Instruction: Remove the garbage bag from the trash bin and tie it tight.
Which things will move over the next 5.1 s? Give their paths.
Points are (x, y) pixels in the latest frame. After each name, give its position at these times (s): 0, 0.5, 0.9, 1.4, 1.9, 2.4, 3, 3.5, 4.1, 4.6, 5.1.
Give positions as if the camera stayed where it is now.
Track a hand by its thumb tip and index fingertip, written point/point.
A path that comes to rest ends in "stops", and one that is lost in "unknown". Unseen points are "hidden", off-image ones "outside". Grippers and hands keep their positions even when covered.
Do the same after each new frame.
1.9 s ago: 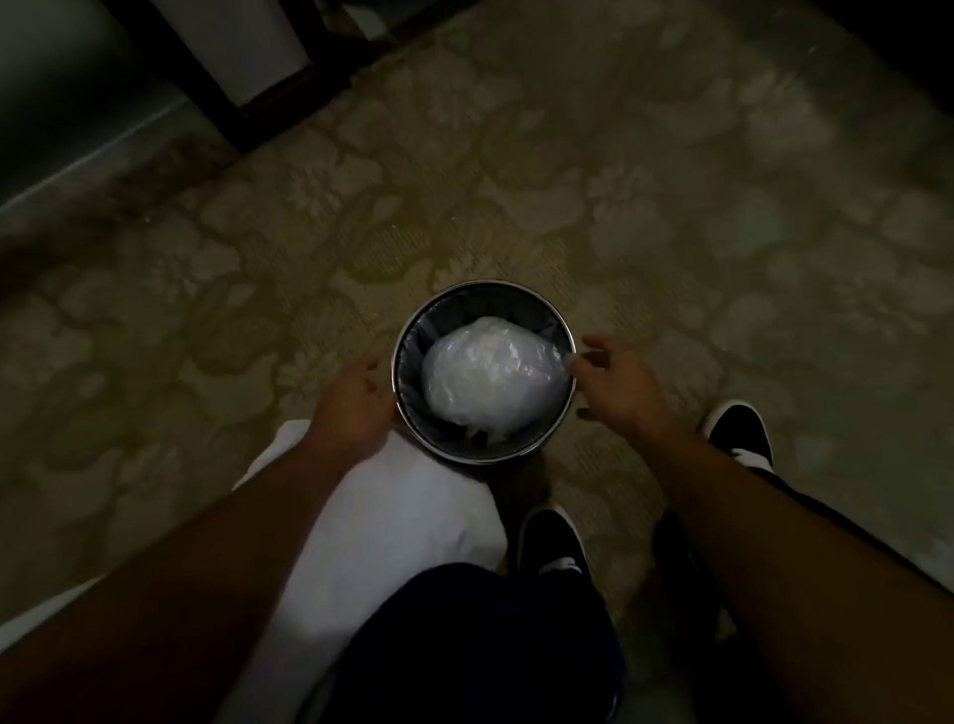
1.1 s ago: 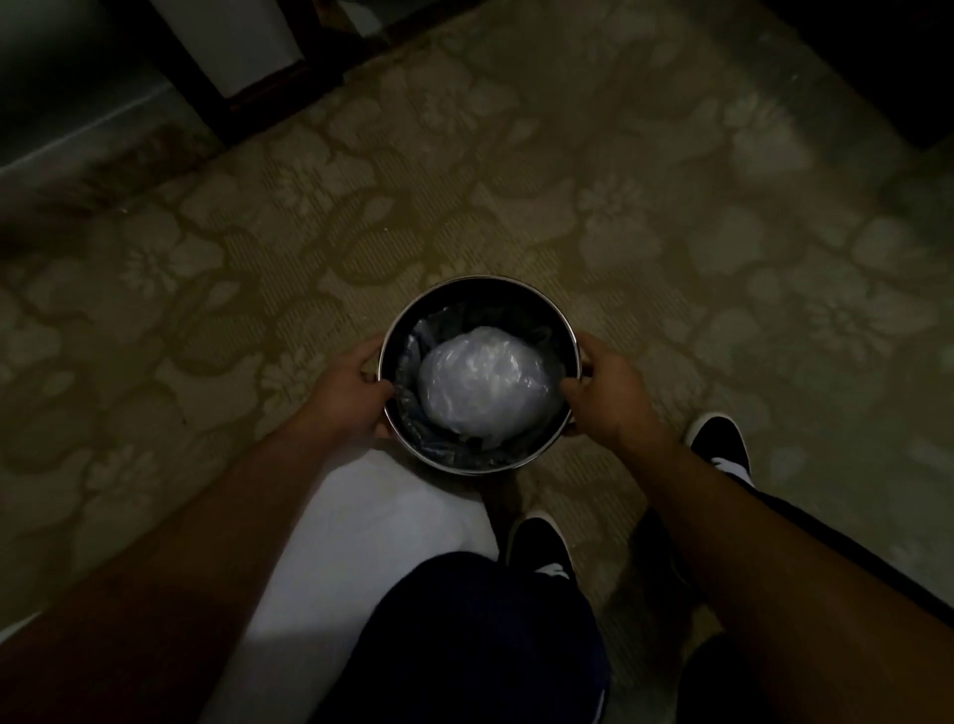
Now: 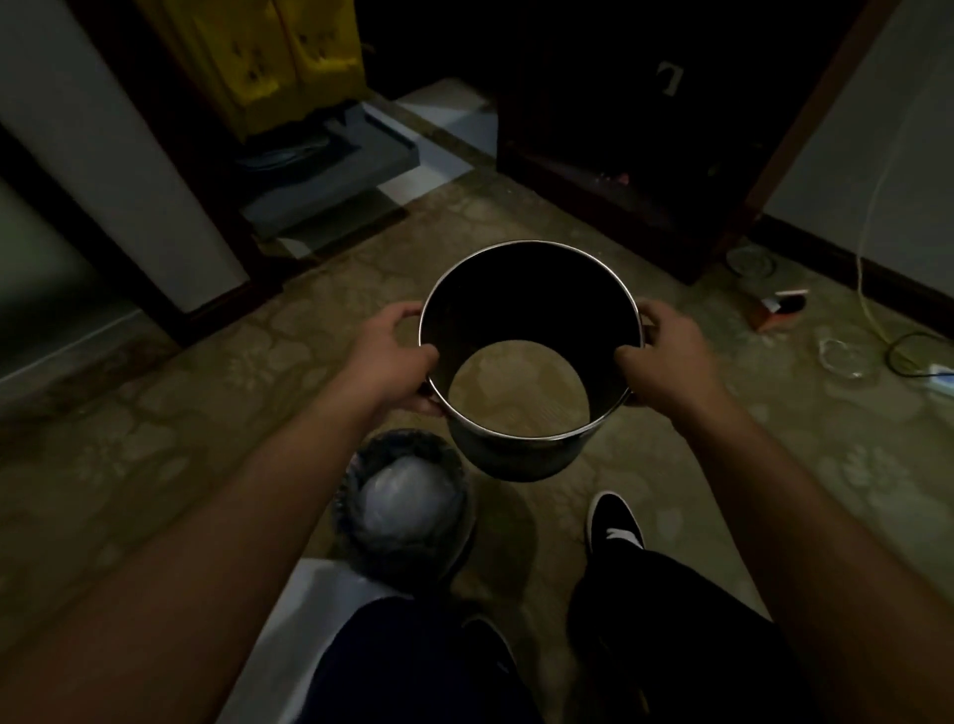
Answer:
black bin sleeve with metal rim: (531, 355) (541, 415) (532, 426) (539, 424) stops
translucent white garbage bag: (405, 503) (405, 503) (405, 503) (405, 503) (404, 500) (406, 504) (397, 499) (377, 487) (318, 389) (244, 390) (272, 648)
left hand: (425, 362)/(432, 312) (481, 420)/(486, 385) (475, 432)/(475, 400) (361, 454)/(361, 444) (335, 500)/(333, 487) (342, 488)/(327, 475) (327, 481)/(327, 481) (209, 427)/(218, 407) (21, 330)/(37, 299) outside unknown
right hand: (622, 354)/(613, 315) (606, 418)/(596, 397) (585, 434)/(581, 415) (497, 438)/(495, 435) (460, 472)/(461, 474) (460, 476)/(483, 489) (450, 471)/(460, 477) (520, 424)/(526, 423) (579, 301)/(556, 235) (404, 137)/(461, 32) (168, 51)/(211, 48)

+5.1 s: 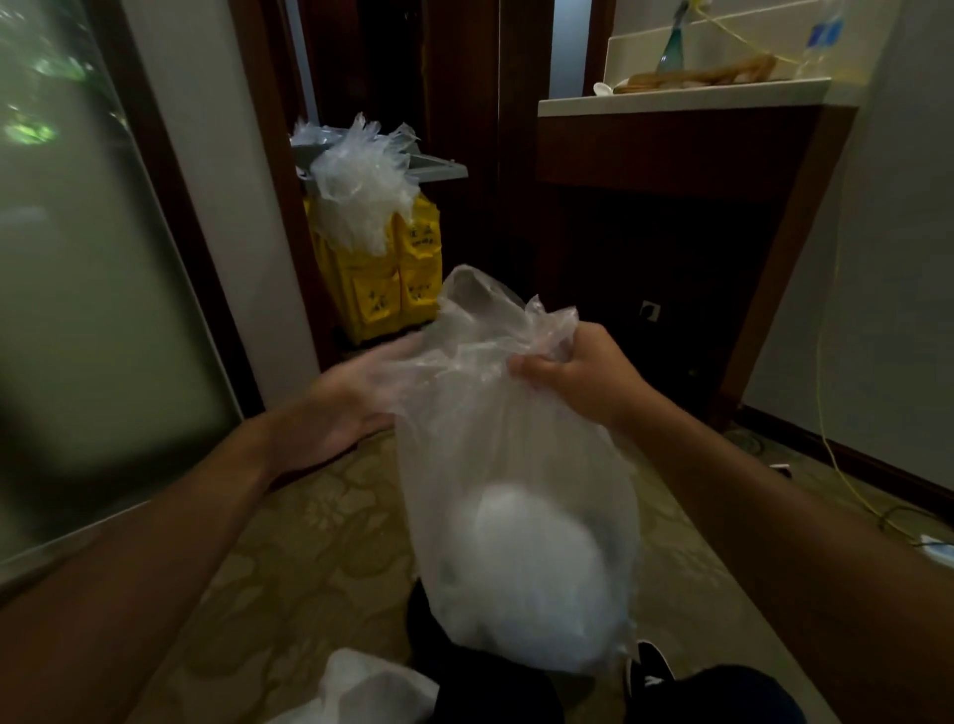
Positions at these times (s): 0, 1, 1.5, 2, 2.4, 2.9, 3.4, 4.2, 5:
translucent white garbage bag: (519, 500) (524, 512) (490, 506) (490, 534) (474, 576) (487, 557) (468, 577) (468, 610) (421, 574)
left hand: (417, 439)/(437, 381) (526, 413)/(523, 414) (529, 496)/(516, 442) (506, 484)/(504, 452) (508, 514)/(520, 501) (505, 491)/(493, 438) (509, 501)/(517, 489) (491, 543)/(493, 510) (499, 527)/(492, 488)
right hand: (512, 360)/(516, 358) (488, 461)/(486, 430) (496, 444)/(492, 448) (518, 469)/(525, 463) (532, 515)/(489, 440) (517, 490)/(529, 511) (506, 546)/(499, 474) (534, 481)/(515, 486) (512, 481)/(508, 519)

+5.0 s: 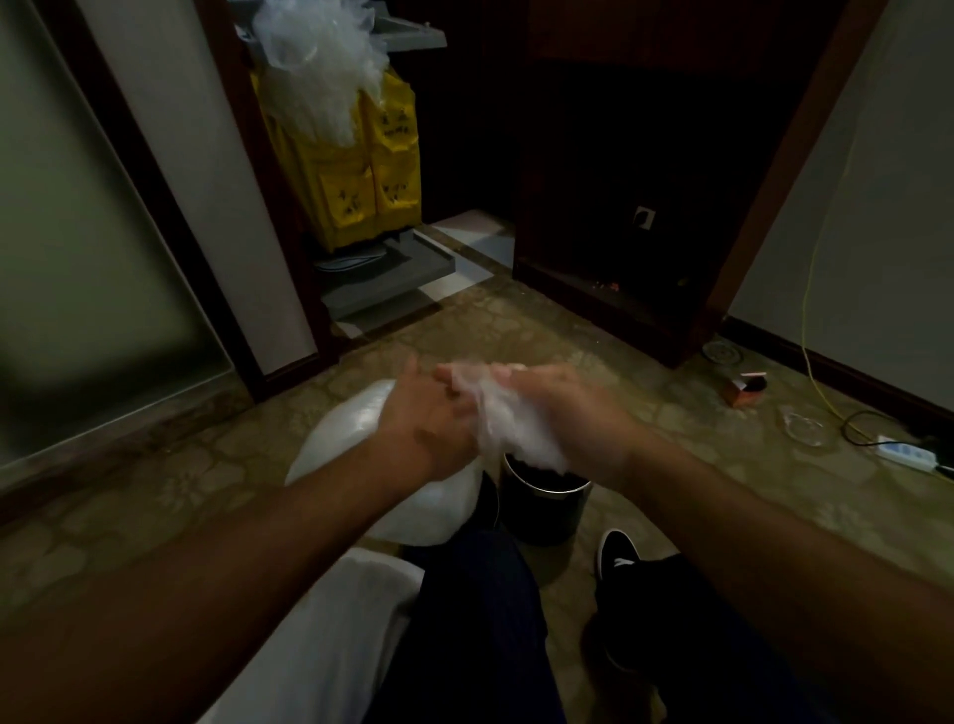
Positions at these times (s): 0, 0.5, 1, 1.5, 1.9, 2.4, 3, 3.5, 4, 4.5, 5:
translucent white garbage bag: (395, 470) (354, 475) (412, 523) (362, 495) (451, 554) (516, 564) (555, 570) (543, 561) (450, 425) (484, 462) (507, 512)
left hand: (478, 426)/(472, 389) (461, 434)/(420, 447) (463, 450)/(454, 450) (430, 430)/(418, 432) (483, 435)/(483, 408) (527, 431)/(532, 439) (491, 502)/(480, 499) (489, 487)/(478, 506) (478, 470)/(500, 443) (490, 465)/(507, 455) (513, 463)/(510, 447)
right hand: (490, 375)/(485, 413) (528, 443)/(541, 429) (531, 364)/(490, 379) (528, 453)/(544, 449) (526, 366)/(497, 353) (547, 368)/(579, 381) (513, 438)/(518, 466) (502, 456)/(513, 502) (505, 457)/(502, 478) (505, 458)/(501, 469) (513, 450)/(511, 455)

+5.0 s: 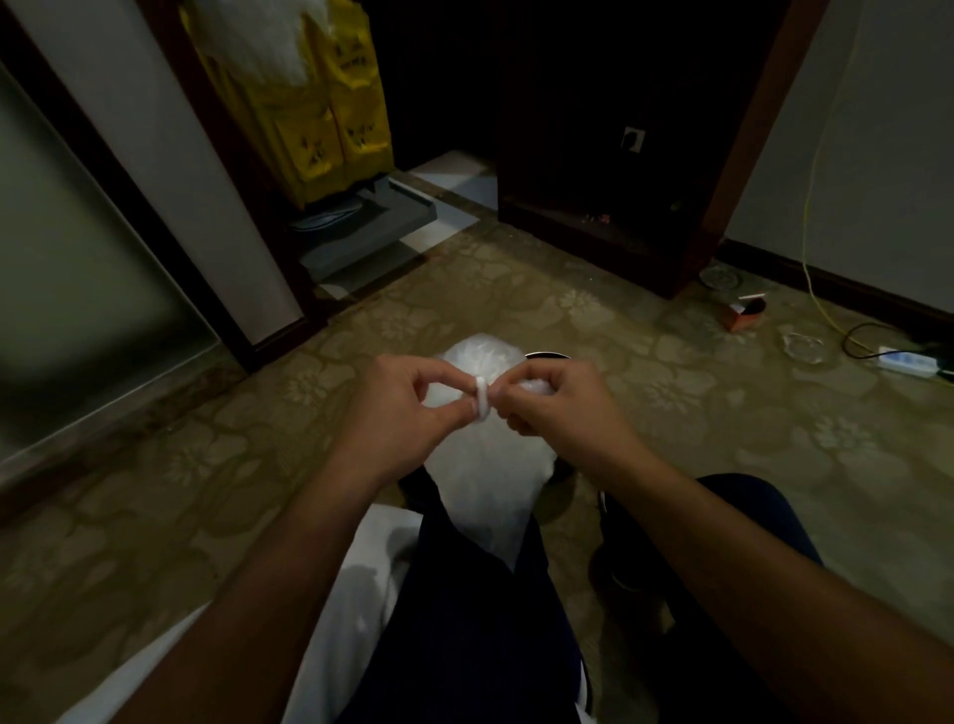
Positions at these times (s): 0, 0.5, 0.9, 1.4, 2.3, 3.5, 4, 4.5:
translucent white garbage bag: (489, 451) (474, 459) (514, 470) (483, 501) (571, 447) (570, 467) (584, 439) (688, 347)
left hand: (490, 401)/(486, 385) (495, 402)/(488, 381) (493, 380)/(490, 377) (488, 354)/(494, 348) (497, 382)/(482, 411) (559, 400)/(560, 398) (534, 432)/(532, 439) (533, 397)/(535, 400)
right hand: (491, 388)/(489, 394) (496, 394)/(471, 399) (507, 373)/(508, 384) (504, 350)/(503, 368) (515, 370)/(534, 396) (578, 425)/(581, 388) (608, 423)/(601, 422) (708, 338)/(702, 347)

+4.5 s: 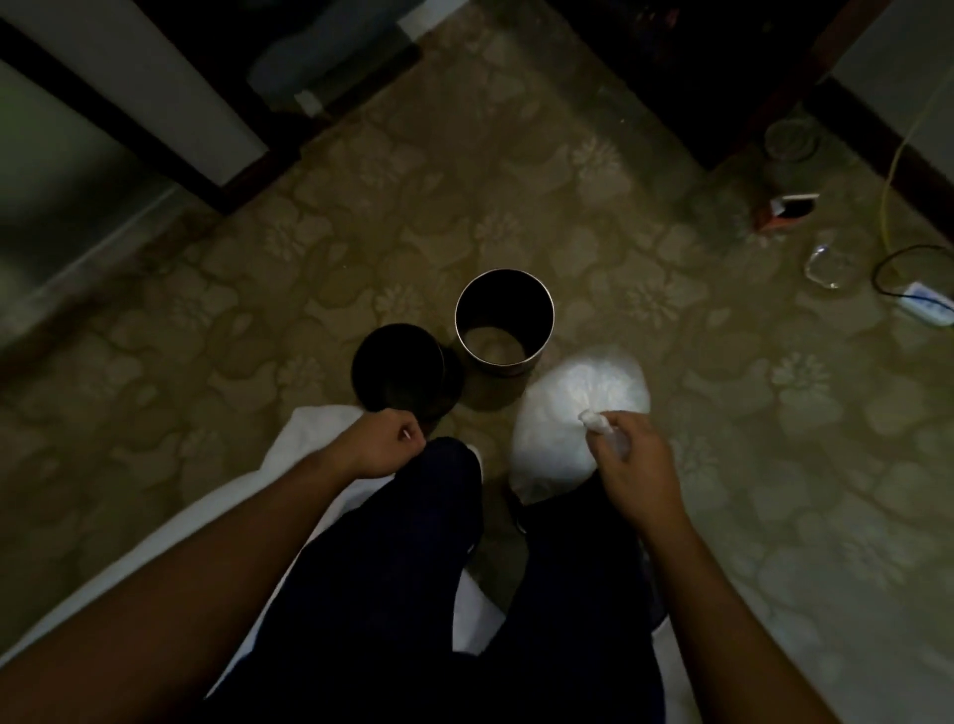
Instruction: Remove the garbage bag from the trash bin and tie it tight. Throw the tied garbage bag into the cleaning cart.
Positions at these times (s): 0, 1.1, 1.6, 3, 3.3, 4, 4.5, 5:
translucent white garbage bag: (572, 422) outside outside outside outside outside outside hidden
left hand: (419, 442)/(420, 446) (496, 126)/(502, 140) outside outside outside outside outside outside
right hand: (589, 425)/(588, 420) outside outside outside outside outside outside outside

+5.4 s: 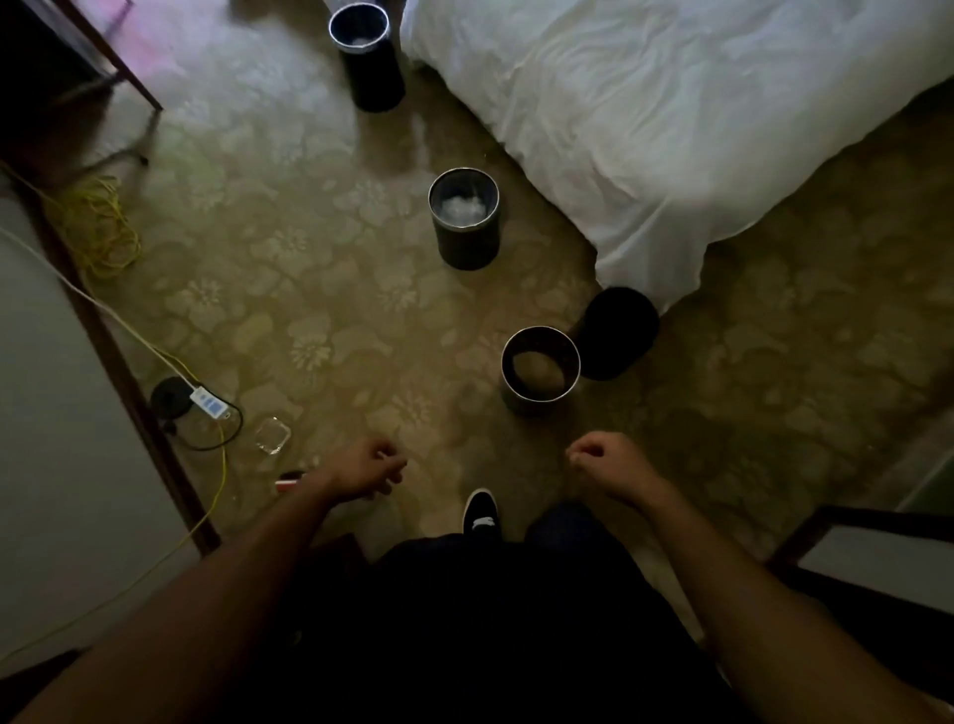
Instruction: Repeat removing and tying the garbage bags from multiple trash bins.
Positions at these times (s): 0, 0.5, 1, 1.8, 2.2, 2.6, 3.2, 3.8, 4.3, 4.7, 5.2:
left hand: (403, 458)/(400, 467) (381, 281)/(380, 291) (294, 243)/(294, 254) (390, 53)/(391, 63) (451, 102)/(457, 106) (478, 138)/(487, 140) (476, 104)/(480, 101) (507, 160)/(508, 157) (509, 165)/(509, 168) (480, 212)/(476, 226) (485, 218)/(464, 228)
right hand: (574, 463)/(568, 462) (538, 331)/(534, 338) (413, 134)/(411, 141) (538, 59)/(546, 50) outside (461, 4)/outside (435, 36)/(437, 44) (461, 121)/(461, 125) (465, 121)/(463, 127) (442, 171)/(434, 177) (446, 180)/(434, 191)

